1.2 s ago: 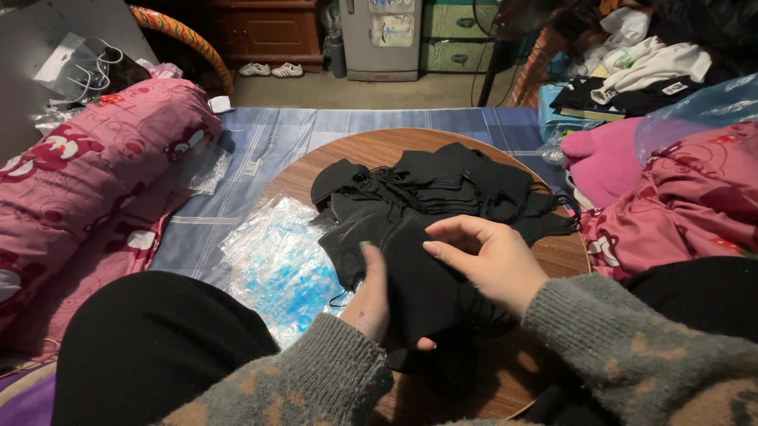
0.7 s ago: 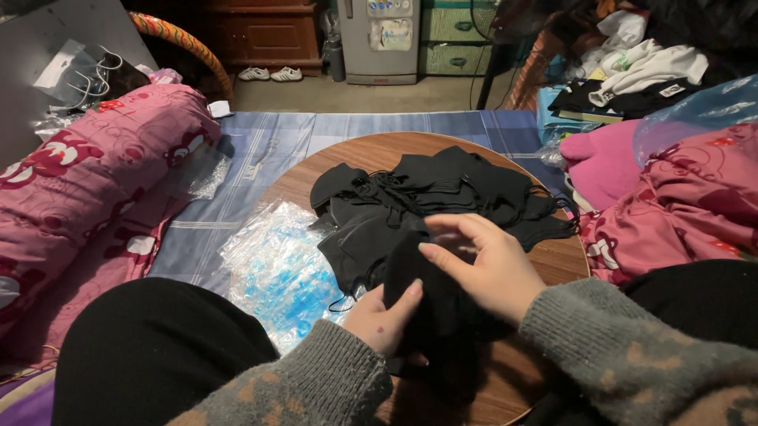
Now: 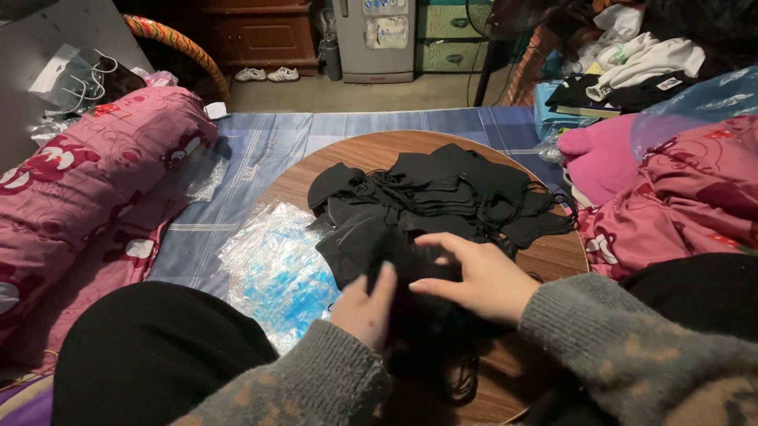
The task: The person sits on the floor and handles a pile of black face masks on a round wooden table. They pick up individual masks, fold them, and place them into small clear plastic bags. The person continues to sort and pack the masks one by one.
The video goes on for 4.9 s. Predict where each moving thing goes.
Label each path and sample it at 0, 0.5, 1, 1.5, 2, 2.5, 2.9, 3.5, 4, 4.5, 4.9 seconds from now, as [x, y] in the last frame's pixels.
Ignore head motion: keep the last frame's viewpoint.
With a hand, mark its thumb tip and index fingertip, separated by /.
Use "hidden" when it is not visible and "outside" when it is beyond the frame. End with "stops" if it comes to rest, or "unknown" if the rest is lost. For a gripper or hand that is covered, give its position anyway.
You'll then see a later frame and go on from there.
stack of black face masks: [388, 282] [371, 272] [370, 274] [371, 274] [371, 275] [372, 274] [372, 274] [384, 284] [397, 293] [415, 293] [416, 298]
single black face mask: hidden [450, 256] [450, 256] [450, 256] [452, 268] [446, 271] [444, 266] [415, 291] [409, 294] [422, 288] hidden
left hand: [389, 264]/[399, 287] [351, 246]/[359, 268] [353, 246]/[366, 270] [356, 251]/[365, 270] [358, 251]/[364, 272] [356, 251]/[362, 269] [358, 252]/[361, 270] [390, 259]/[406, 285] [414, 283]/[414, 312] [394, 246]/[428, 303] [414, 280]/[425, 295]
right hand: [417, 287]/[415, 248] [434, 306]/[446, 278] [437, 318]/[456, 281] [433, 326]/[445, 310] [480, 271]/[491, 265] [455, 328]/[443, 262] [456, 295]/[451, 264] [405, 293]/[393, 265] [411, 302]/[416, 264] [430, 253]/[425, 257] [426, 258]/[417, 222]

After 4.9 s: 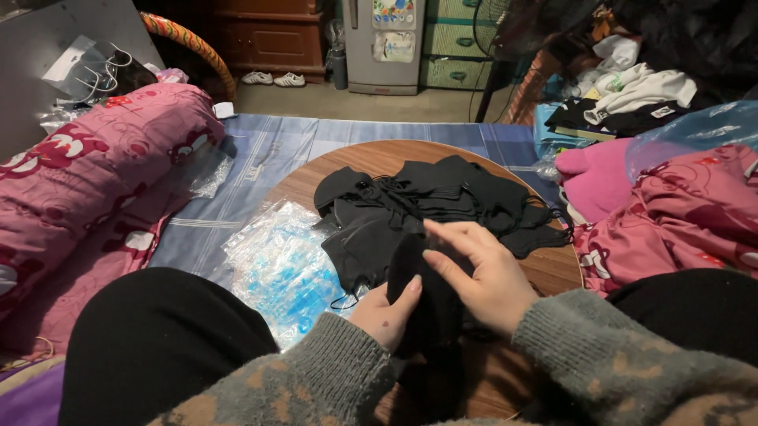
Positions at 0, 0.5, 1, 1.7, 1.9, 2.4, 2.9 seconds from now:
stack of black face masks: [420, 296] [420, 306] [423, 314] [422, 316] [424, 318] [429, 330] [431, 329]
left hand: [420, 278]/[427, 295] [430, 287]/[429, 306] [425, 297]/[422, 316] [425, 301]/[423, 324] [430, 299]/[419, 335] [423, 310]/[416, 323] [425, 306]/[420, 324]
right hand: [433, 257]/[425, 223] [422, 268]/[411, 254] [410, 285]/[398, 252] [411, 286]/[402, 269] [411, 288]/[402, 275] [408, 302]/[402, 294] [409, 296]/[403, 290]

